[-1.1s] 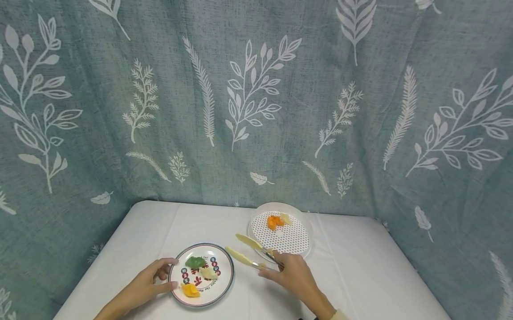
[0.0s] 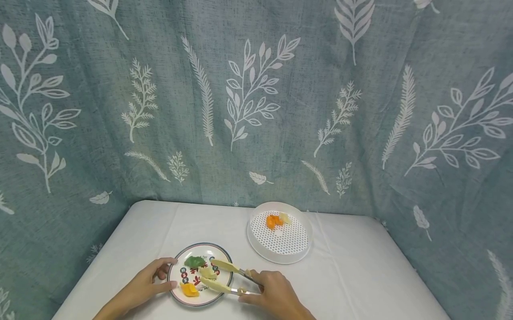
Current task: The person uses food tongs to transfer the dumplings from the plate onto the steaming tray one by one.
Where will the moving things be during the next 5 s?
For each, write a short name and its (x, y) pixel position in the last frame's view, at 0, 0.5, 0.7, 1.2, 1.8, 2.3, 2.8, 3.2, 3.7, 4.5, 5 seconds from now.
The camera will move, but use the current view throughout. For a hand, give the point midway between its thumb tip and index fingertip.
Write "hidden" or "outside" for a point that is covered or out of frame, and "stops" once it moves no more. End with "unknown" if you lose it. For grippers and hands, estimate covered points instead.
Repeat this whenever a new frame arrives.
metal tongs with yellow tips: (235, 281) (233, 280) (234, 279) (235, 279) (252, 265) (262, 256) (272, 250) (279, 244) (283, 242) stops
pale cream dumpling: (208, 273) (208, 273) (208, 270) (210, 270) (226, 251) (237, 241) (249, 234) (258, 228) (262, 227) stops
right hand: (251, 280) (247, 278) (247, 277) (249, 277) (263, 264) (273, 257) (283, 251) (288, 245) (291, 242) stops

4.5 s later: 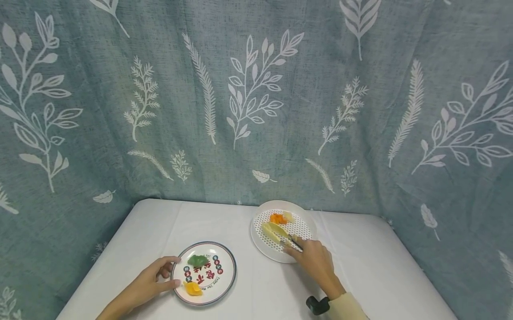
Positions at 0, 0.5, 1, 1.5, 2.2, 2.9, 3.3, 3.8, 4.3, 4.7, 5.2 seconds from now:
metal tongs with yellow tips: (287, 240) (287, 241) (287, 240) (277, 243) (251, 260) (232, 270) (227, 273) (226, 273) (230, 272) (239, 269) (250, 261)
green dumpling: (197, 261) (197, 261) (197, 261) (197, 261) (197, 261) (197, 261) (197, 261) (198, 260) (204, 258) (213, 254) (224, 246)
right hand: (294, 240) (294, 241) (295, 241) (286, 244) (263, 264) (246, 268) (242, 270) (240, 271) (245, 269) (253, 267) (263, 262)

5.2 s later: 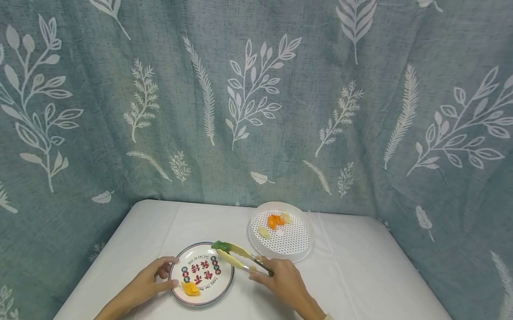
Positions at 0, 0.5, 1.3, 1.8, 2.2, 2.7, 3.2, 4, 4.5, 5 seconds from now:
metal tongs with yellow tips: (248, 261) (264, 257) (289, 251) (298, 249) (298, 248) (298, 245) (299, 245) (290, 244) (276, 253) (271, 256)
green dumpling: (222, 246) (240, 239) (267, 232) (275, 232) stops
right hand: (261, 262) (277, 258) (301, 253) (309, 251) (309, 248) (310, 252) (310, 246) (300, 246) (288, 255) (283, 257)

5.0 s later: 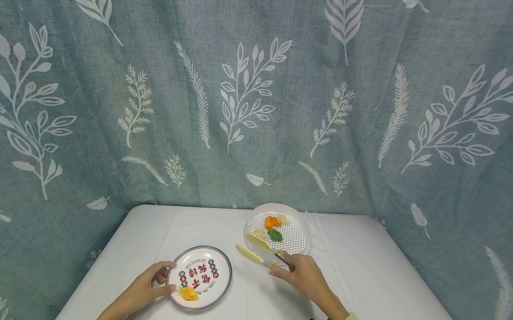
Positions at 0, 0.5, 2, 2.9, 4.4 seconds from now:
metal tongs with yellow tips: (268, 258) (253, 268) (224, 297) (218, 298) (231, 281)
yellow dumpling: (188, 293) (188, 293) (188, 293) (187, 291) (204, 270)
right hand: (280, 258) (265, 271) (237, 293) (231, 294) (248, 280)

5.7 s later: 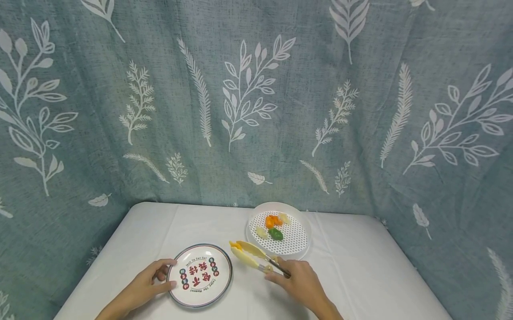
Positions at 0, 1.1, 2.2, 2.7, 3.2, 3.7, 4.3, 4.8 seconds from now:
metal tongs with yellow tips: (263, 262) (299, 247) (307, 243) (306, 240) (305, 239) (304, 240) (296, 243) (277, 252)
yellow dumpling: (237, 246) (278, 227) (289, 228) stops
right hand: (275, 262) (310, 250) (318, 245) (316, 244) (314, 244) (315, 241) (306, 244) (287, 252)

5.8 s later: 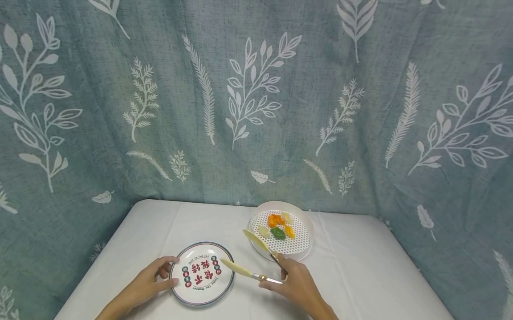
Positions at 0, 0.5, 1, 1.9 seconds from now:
metal tongs with yellow tips: (260, 264) (248, 277) (242, 283) (242, 284)
right hand: (272, 267) (262, 279) (257, 280) (256, 282)

